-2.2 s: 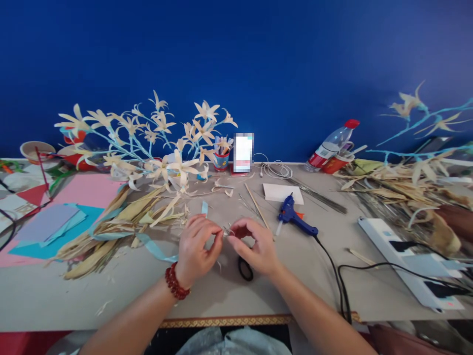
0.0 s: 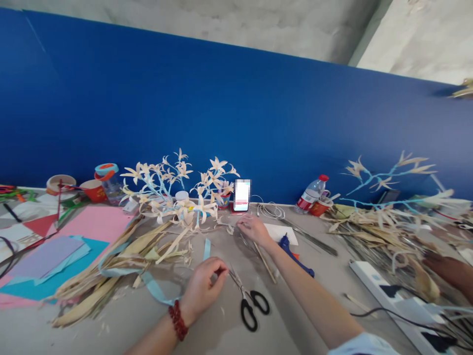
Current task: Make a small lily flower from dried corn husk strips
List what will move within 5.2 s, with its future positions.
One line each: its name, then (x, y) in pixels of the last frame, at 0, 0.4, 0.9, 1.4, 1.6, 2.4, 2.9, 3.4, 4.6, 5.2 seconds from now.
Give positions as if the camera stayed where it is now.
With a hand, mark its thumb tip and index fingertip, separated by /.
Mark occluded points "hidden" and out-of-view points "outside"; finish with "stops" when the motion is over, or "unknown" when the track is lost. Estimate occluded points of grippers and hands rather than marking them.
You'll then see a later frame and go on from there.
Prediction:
long pale corn husk strip: hidden hidden hidden hidden hidden (245, 255) (238, 270) (236, 272) (237, 269) (239, 266)
left hand: (226, 271)/(228, 277) (234, 286)/(230, 297) (218, 273)/(225, 274) (169, 249)/(175, 248) (171, 250)/(175, 252) (232, 275)/(236, 266) (238, 264)/(235, 272) (235, 269)/(232, 274) (232, 274)/(233, 277) (233, 275)/(234, 282)
right hand: (238, 224)/(236, 227) (244, 243)/(239, 242) (255, 284)/(250, 288) (265, 294)/(262, 299) (269, 294)/(266, 299) (241, 266)/(240, 279) (241, 269)/(243, 282) (237, 272)/(242, 276) (237, 274)/(240, 283) (240, 275)/(243, 285)

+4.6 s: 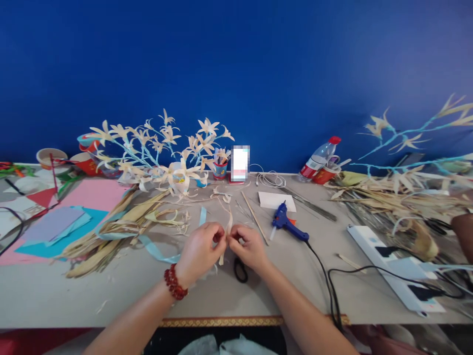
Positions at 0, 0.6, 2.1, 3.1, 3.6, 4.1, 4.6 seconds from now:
long pale corn husk strip: (228, 233) (230, 231) (245, 220) (241, 223) (235, 204) (237, 211) (251, 225)
thin wooden stick: (254, 217) (254, 217) (254, 217) (254, 217) (254, 217) (258, 200) (229, 226)
left hand: (223, 237)/(224, 240) (223, 238)/(224, 244) (236, 237)/(235, 241) (232, 232)/(230, 238) (223, 223)/(224, 228) (223, 225)/(224, 229) (229, 230)/(230, 236)
right hand: (228, 238)/(231, 245) (230, 238)/(233, 247) (240, 232)/(235, 226) (236, 229)/(241, 234) (258, 217)/(256, 214) (262, 211)/(259, 205) (232, 229)/(231, 246)

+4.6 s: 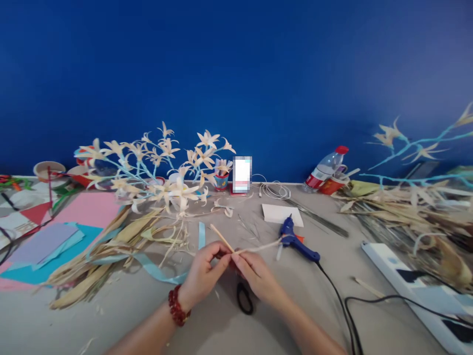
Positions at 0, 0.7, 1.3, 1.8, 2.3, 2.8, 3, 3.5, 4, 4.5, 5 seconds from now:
long pale corn husk strip: (255, 248) (244, 250) (242, 259) (248, 248) (238, 251) (249, 251) (246, 237) (250, 245) (245, 241) (239, 259) (254, 263)
thin wooden stick: (231, 248) (236, 255) (243, 255) (267, 244) (236, 256) (273, 248) (270, 243) (252, 248) (256, 246) (255, 248) (253, 254)
left hand: (231, 254)/(233, 260) (232, 262)/(236, 267) (228, 257)/(230, 262) (226, 250)/(226, 258) (230, 257)/(233, 262) (226, 248)/(225, 255) (226, 245)/(225, 251) (234, 259)/(234, 263) (232, 252)/(230, 261) (236, 257)/(238, 268) (233, 263)/(232, 272)
right hand: (234, 252)/(233, 272) (241, 258)/(245, 284) (248, 257)/(253, 282) (268, 242)/(269, 270) (242, 255)/(247, 285) (274, 245)/(280, 276) (269, 239)/(262, 255) (239, 259)/(244, 265) (243, 257)/(247, 260) (243, 258)/(246, 261) (238, 261)/(243, 270)

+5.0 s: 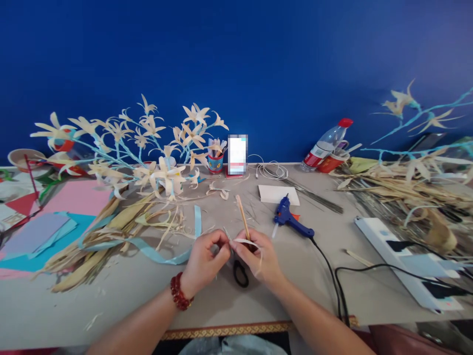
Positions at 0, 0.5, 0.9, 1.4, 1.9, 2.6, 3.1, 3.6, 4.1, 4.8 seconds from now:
long pale corn husk strip: (248, 243) (252, 239) (254, 247) (256, 253) (246, 232) (228, 241) (231, 242) (228, 243) (232, 237) (236, 239)
thin wooden stick: (248, 235) (250, 231) (254, 235) (255, 238) (254, 217) (248, 211) stops
left hand: (228, 244)/(227, 252) (229, 241)/(230, 251) (225, 242)/(226, 249) (225, 242)/(225, 252) (218, 230)/(219, 239) (224, 244)/(224, 251) (223, 245)/(222, 254) (223, 244)/(222, 253) stops
right hand: (232, 242)/(238, 250) (235, 239)/(240, 248) (237, 239)/(241, 249) (238, 241)/(239, 248) (245, 226)/(244, 215) (233, 246)/(231, 246) (242, 237)/(241, 242) (233, 245)/(232, 246) (239, 237)/(239, 238) (234, 244)/(233, 239)

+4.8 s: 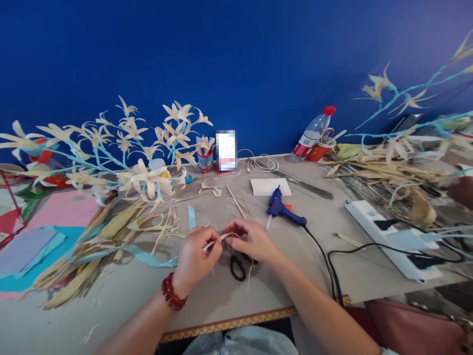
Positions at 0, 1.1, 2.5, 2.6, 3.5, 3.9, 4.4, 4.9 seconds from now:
long pale corn husk strip: (230, 235) (229, 230) (229, 239) (229, 236) (227, 220) (226, 212) (239, 219) (239, 221)
left hand: (217, 240)/(218, 247) (215, 239)/(215, 247) (218, 241)/(217, 249) (217, 241)/(216, 249) (211, 234)/(210, 244) (207, 226)/(207, 240) (219, 233)/(219, 245) (223, 240)/(222, 252)
right hand: (228, 240)/(227, 236) (241, 225)/(240, 225) (230, 236)/(230, 237) (233, 233)/(233, 235) (260, 204)/(257, 203) (251, 211)/(243, 207) (231, 227)/(233, 227) (232, 226)/(235, 228)

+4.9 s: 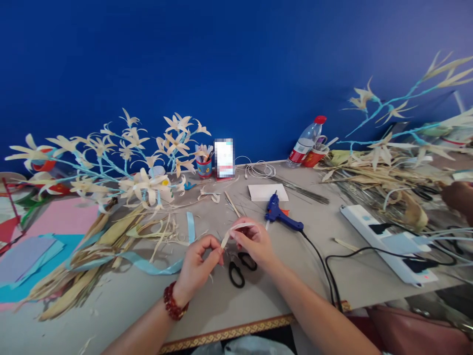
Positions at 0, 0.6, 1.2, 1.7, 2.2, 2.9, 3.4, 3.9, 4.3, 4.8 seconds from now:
long pale corn husk strip: (236, 227) (239, 246) (241, 250) (234, 237) (230, 233) (234, 226) (232, 227) (223, 227) (224, 227) (223, 222)
thin wooden stick: (234, 209) (234, 209) (234, 209) (234, 209) (234, 209) (234, 209) (234, 209) (234, 209) (238, 216) (232, 220)
left hand: (221, 246)/(220, 258) (219, 244)/(220, 258) (217, 242)/(220, 252) (219, 240)/(219, 251) (216, 242)/(216, 252) (220, 239)/(218, 247) (224, 244)/(230, 240) (222, 243)/(227, 247) (221, 246)/(228, 243) (212, 239)/(216, 238)
right hand: (230, 232)/(232, 234) (222, 241)/(225, 248) (225, 240)/(227, 247) (221, 240)/(224, 243) (232, 236)/(232, 240) (238, 224)/(236, 229) (239, 223)/(236, 222) (240, 222)/(240, 213) (245, 224)/(243, 217) (246, 215)/(242, 221)

